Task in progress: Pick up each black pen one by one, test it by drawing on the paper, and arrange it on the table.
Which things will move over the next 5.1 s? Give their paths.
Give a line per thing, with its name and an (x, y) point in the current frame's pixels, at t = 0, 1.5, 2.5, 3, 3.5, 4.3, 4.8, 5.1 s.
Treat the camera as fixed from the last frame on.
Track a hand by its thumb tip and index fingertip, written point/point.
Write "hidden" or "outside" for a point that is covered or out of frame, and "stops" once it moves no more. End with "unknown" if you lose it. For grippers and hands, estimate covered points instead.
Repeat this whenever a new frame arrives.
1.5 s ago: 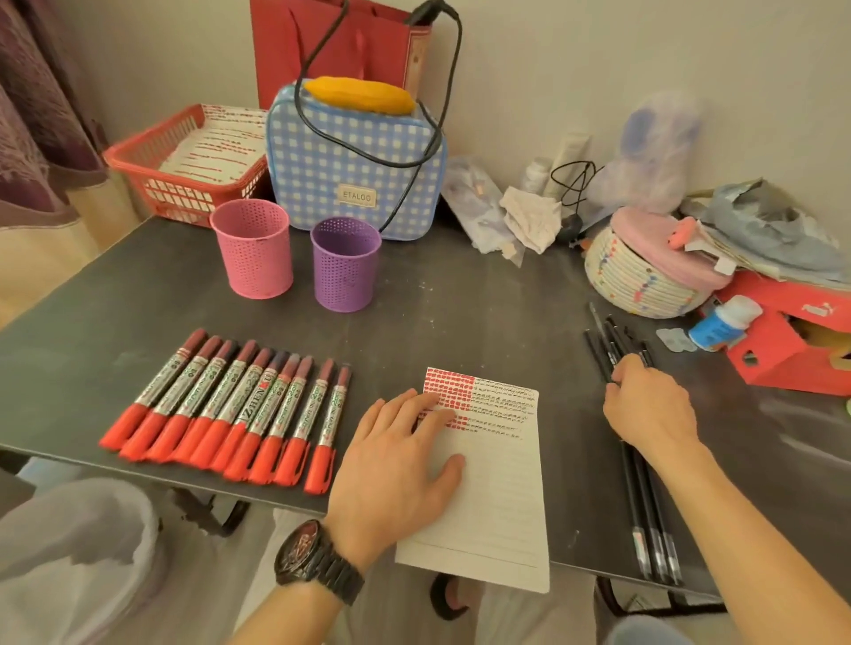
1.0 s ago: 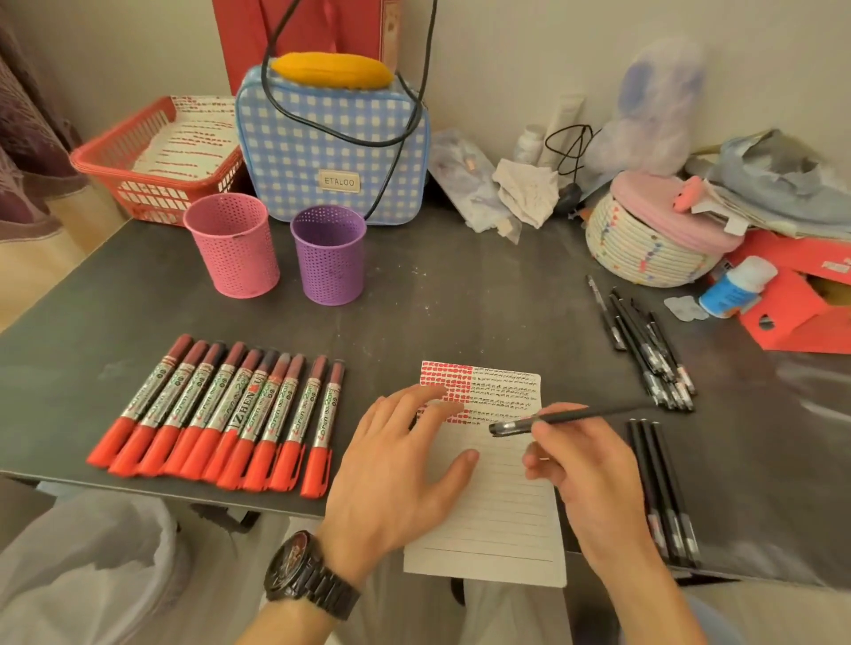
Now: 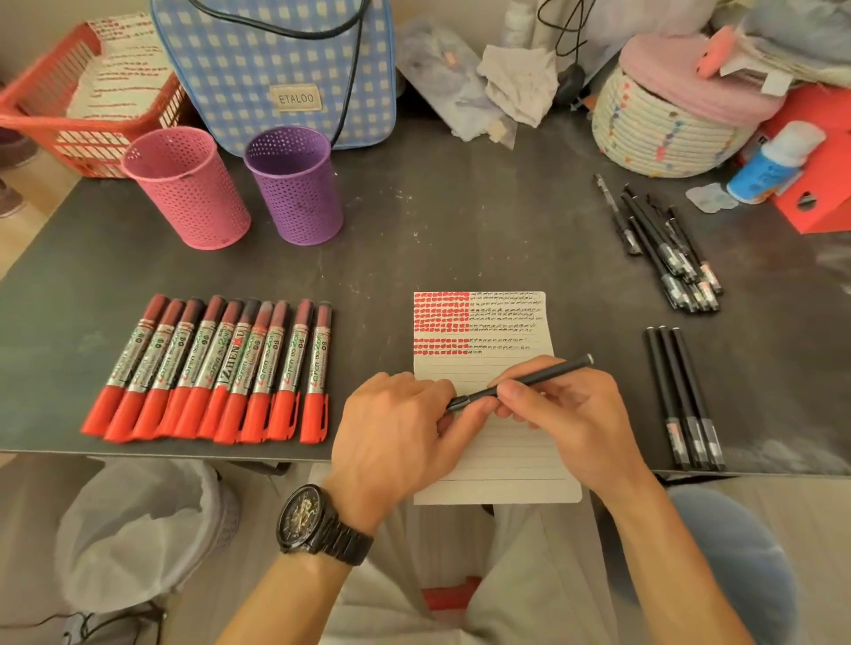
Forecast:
black pen with clear cap: (519, 382) (571, 325) (563, 326) (561, 327) (563, 326) (585, 344) (568, 349) (559, 352)
left hand: (485, 390)/(429, 426) (466, 385)/(430, 371) (466, 385)/(439, 348) (466, 385)/(439, 348) (465, 386)/(439, 350) (443, 350)/(445, 347) (446, 355)/(444, 341) (450, 360)/(453, 346)
right hand: (505, 379)/(489, 388) (520, 308)/(531, 346) (512, 318)/(522, 348) (512, 322)/(520, 350) (515, 324)/(525, 349) (564, 335)/(551, 336) (553, 341)/(538, 343) (547, 343)/(532, 348)

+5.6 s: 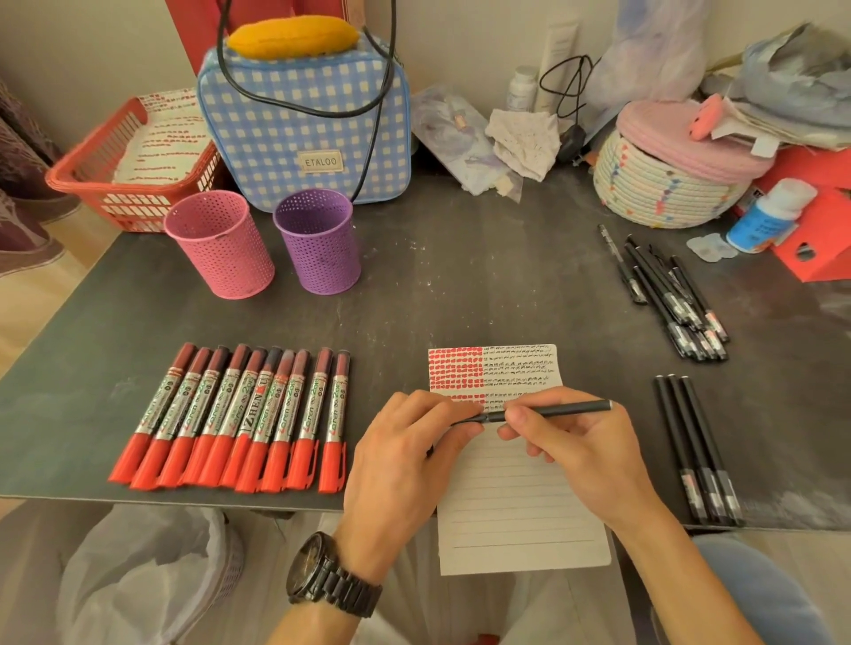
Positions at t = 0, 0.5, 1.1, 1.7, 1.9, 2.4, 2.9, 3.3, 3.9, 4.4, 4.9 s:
black pen with clear cap: (532, 412) (547, 401) (767, 435) (730, 448) stops
clear-barreled pen with black grip: (621, 263) (621, 263) (621, 263) (621, 263) (621, 263) (621, 263) (606, 272) (577, 293) (539, 430) (537, 443) (599, 399)
left hand: (471, 421)/(475, 402) (485, 433)/(469, 379) (482, 438)/(461, 390) (482, 438)/(463, 390) (481, 439)/(462, 391) (483, 436)/(466, 385) (484, 435)/(467, 380) (485, 435)/(467, 379) (486, 439)/(470, 436) (493, 441)/(452, 473) (499, 445)/(452, 437)
right hand: (509, 410)/(502, 408) (519, 400)/(516, 390) (738, 436)/(769, 420) (721, 443)/(723, 433) (720, 443)/(721, 433) (661, 314)/(662, 303) (601, 292)/(616, 295) (567, 318)/(555, 307) (517, 429)/(498, 425) (509, 438)/(491, 437) (579, 396)/(558, 400)

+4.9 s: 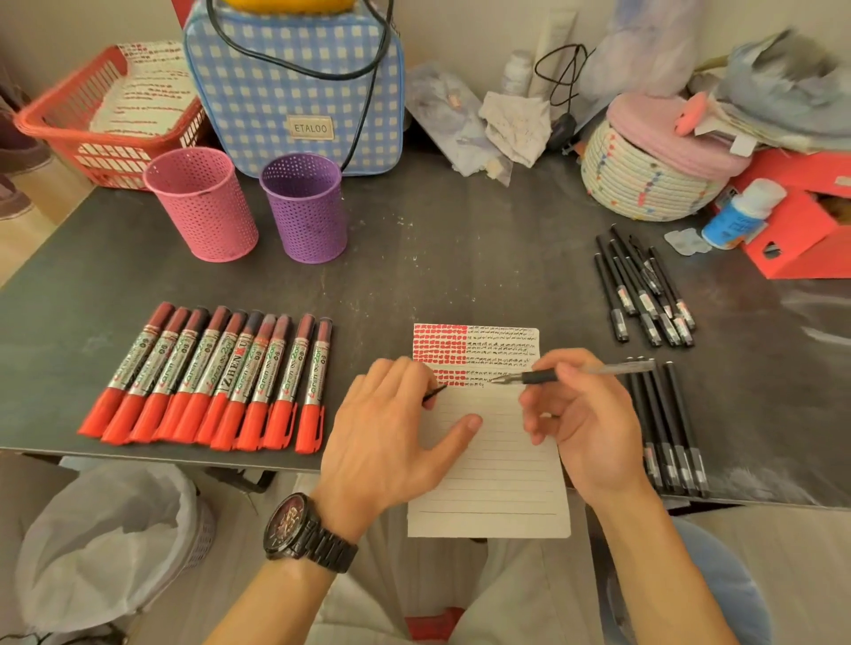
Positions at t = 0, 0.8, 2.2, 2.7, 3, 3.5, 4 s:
clear-barreled pen with black grip: (572, 372) (564, 358) (553, 359) (596, 359) (577, 370) (555, 377) (542, 381)
left hand: (475, 412)/(430, 404) (461, 408)/(432, 361) (459, 407)/(429, 365) (458, 406)/(433, 367) (431, 379)/(435, 380) (453, 395)/(437, 375) (456, 399)/(438, 377)
right hand: (554, 368)/(533, 371) (514, 345)/(526, 381) (510, 355)/(522, 381) (540, 320)/(541, 348) (555, 357)/(523, 348) (549, 365)/(528, 367) (526, 380)/(524, 377)

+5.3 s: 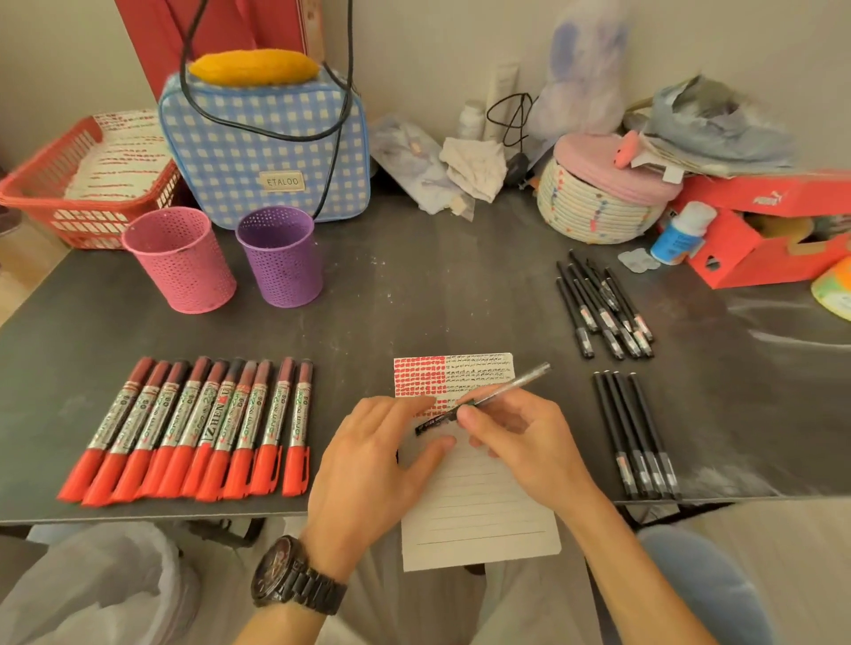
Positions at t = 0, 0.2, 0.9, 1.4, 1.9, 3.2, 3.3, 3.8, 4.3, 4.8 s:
clear-barreled pen with black grip: (481, 398) (550, 377) (679, 431) (674, 434) (667, 433) stops
black pen with clear cap: hidden hidden hidden hidden hidden (482, 427) (485, 427) (544, 378) (533, 382) (533, 382)
left hand: (446, 437)/(430, 399) (440, 432)/(417, 383) (439, 433)/(419, 395) (439, 432)/(421, 394) (439, 429)/(422, 386) (453, 441)/(408, 476) (457, 440)/(400, 478) (447, 439)/(413, 432) stops
right hand: (459, 407)/(455, 392) (525, 384)/(515, 386) (662, 438)/(665, 417) (656, 394)/(656, 391) (570, 325)/(586, 328) (459, 420)/(442, 432) (469, 417)/(451, 431) (496, 358)/(504, 381) (491, 371)/(501, 398) (491, 372)/(502, 398)

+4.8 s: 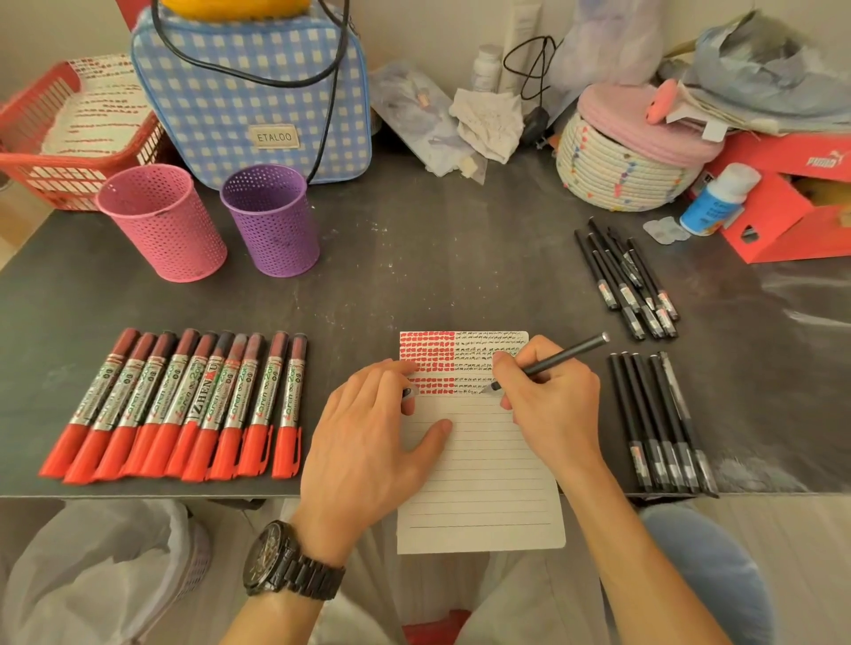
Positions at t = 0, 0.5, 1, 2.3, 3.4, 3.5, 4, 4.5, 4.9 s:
black pen with clear cap: (544, 364) (567, 358) (563, 401) (498, 405) (701, 424) stops
left hand: (447, 425)/(408, 416) (448, 423)/(409, 417) (418, 397)/(424, 373) (450, 428)/(451, 400) (438, 416)/(422, 367) (439, 415)/(422, 367) (440, 412)/(425, 364) (438, 409)/(425, 353) (440, 407)/(424, 352)
right hand: (499, 352)/(510, 380) (518, 331)/(529, 370) (540, 383)/(534, 392) (469, 413)/(468, 398) (702, 422)/(694, 404) (703, 424)/(692, 405) (643, 304)/(639, 291) (581, 281)/(594, 270) (572, 280)/(563, 266)

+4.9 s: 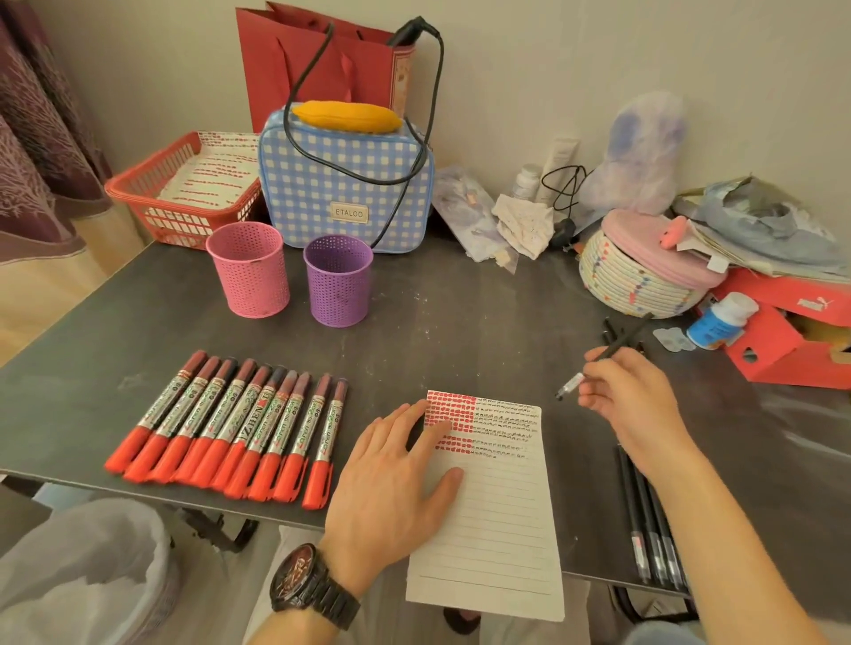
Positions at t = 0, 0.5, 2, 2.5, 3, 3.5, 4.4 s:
black pen with white label: (604, 356) (509, 474) (565, 447) (565, 446) (605, 454) (556, 465) (511, 466)
left hand: (461, 465)/(451, 413) (460, 468)/(437, 484) (462, 479)/(437, 424) (465, 480)/(438, 425) (467, 469)/(445, 432) (449, 457)/(451, 434) (464, 479)/(469, 454)
right hand: (587, 370)/(581, 357) (475, 464)/(470, 465) (525, 427)/(537, 455) (527, 431)/(538, 456) (562, 406)/(565, 436) (542, 454)/(536, 459) (499, 461)/(492, 455)

